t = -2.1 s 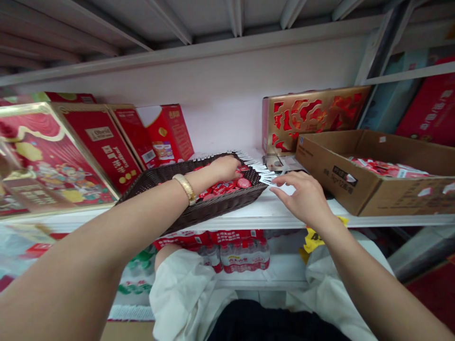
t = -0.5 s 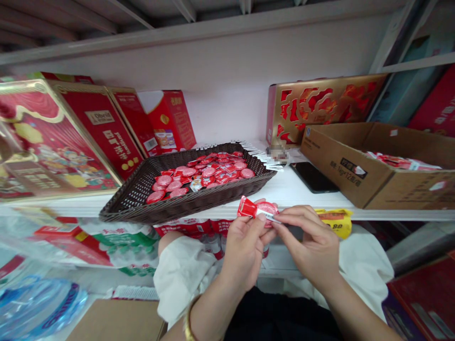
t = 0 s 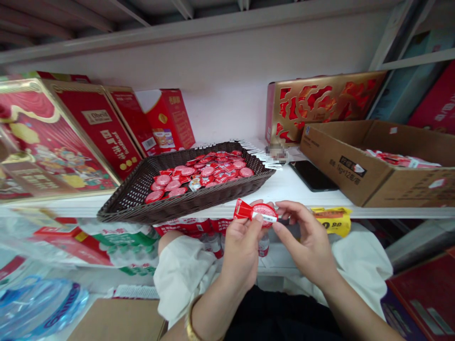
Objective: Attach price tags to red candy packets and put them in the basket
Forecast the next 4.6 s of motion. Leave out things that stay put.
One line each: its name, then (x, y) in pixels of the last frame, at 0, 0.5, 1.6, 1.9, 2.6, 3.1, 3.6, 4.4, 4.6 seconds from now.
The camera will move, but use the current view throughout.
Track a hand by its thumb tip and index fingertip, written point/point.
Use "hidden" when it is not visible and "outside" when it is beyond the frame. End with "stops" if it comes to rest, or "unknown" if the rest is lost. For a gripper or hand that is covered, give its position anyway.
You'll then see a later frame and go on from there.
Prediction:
red candy packet: (257, 212) (260, 214) (266, 221) (270, 221) hidden hidden hidden hidden hidden
red candy packet: hidden hidden hidden hidden hidden hidden (237, 163) (236, 152) (253, 170)
white barcode price tag: (266, 217) (268, 222) (273, 223) (276, 223) hidden hidden hidden hidden hidden
white barcode price tag: hidden hidden hidden hidden hidden hidden (272, 166) (285, 168) (296, 175)
left hand: (265, 213)/(265, 214) (270, 217)/(270, 216) (270, 220)/(269, 215) (273, 221)/(272, 218) (391, 164)/(365, 135) (243, 153)/(243, 153) (241, 169)/(238, 167) (239, 162)/(243, 159) (256, 179)/(261, 165)
right hand: (274, 223)/(274, 208) (275, 221)/(278, 211) (283, 219)/(284, 210) (287, 219)/(288, 211) (439, 143)/(449, 134) (308, 163)/(307, 165) (277, 171)/(277, 169) (295, 173)/(293, 173) (308, 181)/(307, 179)

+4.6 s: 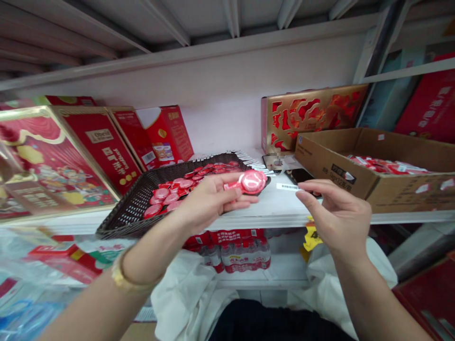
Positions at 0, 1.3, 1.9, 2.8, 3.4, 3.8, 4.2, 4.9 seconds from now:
red candy packet: (248, 182) (269, 228) (267, 230) (266, 232) (308, 203) (392, 154) hidden hidden
white barcode price tag: (287, 187) (275, 229) (272, 231) (271, 232) (315, 203) hidden hidden hidden
left hand: (250, 192)/(254, 177) (275, 227)/(272, 219) (274, 231)/(273, 224) (271, 230)/(269, 225) (296, 211)/(290, 202) (374, 134)/(351, 123) (252, 149)/(256, 146) (243, 187)/(242, 190)
right hand: (298, 192)/(298, 190) (285, 229)/(284, 212) (282, 228)/(277, 222) (280, 229)/(276, 225) (324, 205)/(324, 195) (421, 126)/(434, 124) (329, 166)/(325, 166) (273, 178)/(270, 175)

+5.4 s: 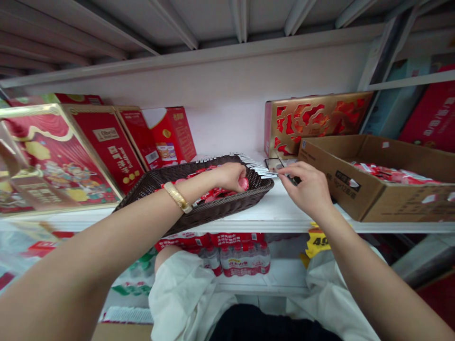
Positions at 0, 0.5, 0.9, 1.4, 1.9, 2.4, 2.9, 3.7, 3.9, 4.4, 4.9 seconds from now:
red candy packet: (243, 184) (226, 170) (260, 239) (262, 246) (265, 251) (267, 247) (267, 242) (294, 228) (339, 197) hidden hidden
white barcode price tag: (272, 173) (282, 185) (286, 205) (271, 234) (268, 241) (271, 247) (271, 241) (298, 225) (345, 192) hidden hidden
left hand: (240, 190)/(243, 183) (237, 163)/(234, 164) (273, 229)/(266, 212) (262, 237)/(272, 223) (275, 242)/(276, 227) (279, 246)/(267, 239) (272, 239)/(267, 232) (286, 238)/(274, 236) (327, 204)/(318, 202) (320, 189)/(330, 183) (220, 190)/(230, 183)
right hand: (281, 175)/(277, 175) (293, 194)/(289, 193) (291, 215)/(290, 214) (285, 233)/(280, 236) (283, 240)/(267, 242) (274, 238)/(274, 239) (278, 232)/(277, 234) (309, 219)/(306, 215) (357, 186)/(355, 181) (394, 160)/(392, 152) (284, 177)/(281, 175)

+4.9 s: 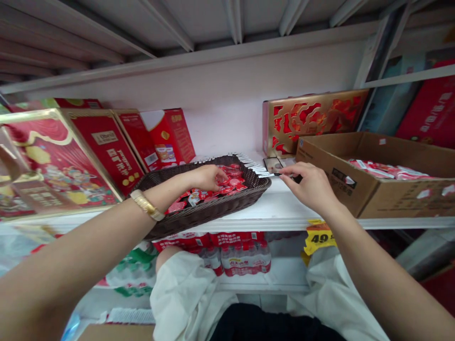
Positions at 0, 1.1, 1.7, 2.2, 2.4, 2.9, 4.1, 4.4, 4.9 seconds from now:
red candy packet: hidden (253, 210) (258, 224) (265, 229) (267, 230) (265, 228) (283, 225) (316, 206) hidden
white barcode price tag: (271, 174) (274, 192) (265, 217) (270, 227) (270, 228) (269, 227) (289, 222) (324, 203) hidden
left hand: (219, 189)/(229, 183) (256, 215)/(266, 199) (269, 220)/(274, 213) (273, 230)/(275, 217) (277, 233)/(275, 225) (268, 229)/(267, 220) (270, 234)/(265, 225) (300, 217)/(296, 205) (339, 187)/(345, 166)
right hand: (281, 176)/(278, 174) (286, 194)/(282, 194) (279, 219)/(270, 220) (278, 223)/(275, 215) (276, 225)/(275, 221) (278, 223)/(275, 219) (299, 218)/(296, 214) (325, 207)/(329, 193) (388, 160)/(391, 152)

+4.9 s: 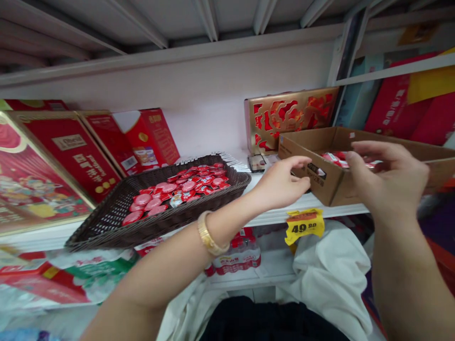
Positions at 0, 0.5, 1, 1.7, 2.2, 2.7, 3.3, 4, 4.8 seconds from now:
red candy packet: hidden hidden (192, 172) (232, 210) (237, 217) (233, 222) (243, 226) (244, 228) (291, 193)
white barcode price tag: hidden hidden (246, 171) (259, 191) (243, 217) (237, 224) (248, 226) (250, 228) (299, 195)
left hand: (308, 180)/(314, 161) (199, 187)/(198, 186) (195, 187)/(190, 181) (240, 215)/(236, 199) (238, 219)/(241, 213) (241, 221)/(240, 217) (245, 225)/(242, 221) (247, 228)/(245, 219) (287, 199)/(282, 190)
right hand: (348, 153)/(351, 146) (258, 169)/(256, 170) (253, 174)/(248, 171) (270, 194)/(265, 194) (259, 224)/(248, 223) (257, 233)/(238, 229) (258, 223)/(259, 211) (258, 224)/(261, 213) (302, 191)/(306, 181)

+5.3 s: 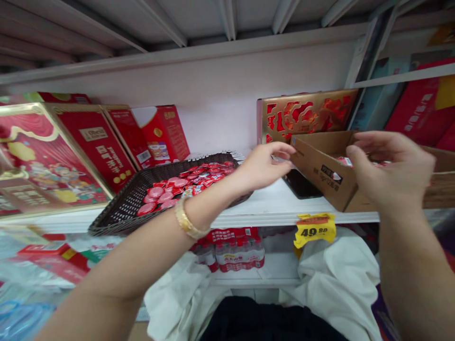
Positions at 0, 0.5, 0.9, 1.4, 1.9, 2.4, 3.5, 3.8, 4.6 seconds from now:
red candy packet: hidden hidden (216, 175) (245, 193) (253, 209) (256, 215) (256, 223) (257, 223) hidden
white barcode price tag: hidden hidden (254, 168) (269, 182) (260, 207) (263, 214) (261, 224) (262, 223) hidden
left hand: (290, 168)/(298, 156) (222, 180)/(221, 174) (214, 181)/(216, 183) (238, 201)/(253, 183) (253, 211)/(262, 198) (262, 218)/(265, 204) (256, 224)/(251, 210) (257, 224)/(251, 212) (364, 154)/(350, 130)
right hand: (351, 148)/(352, 136) (266, 172)/(262, 169) (261, 170)/(258, 170) (280, 185)/(276, 183) (277, 209)/(266, 206) (282, 216)/(270, 206) (269, 220)/(267, 216) (270, 219)/(269, 215) (372, 146)/(399, 127)

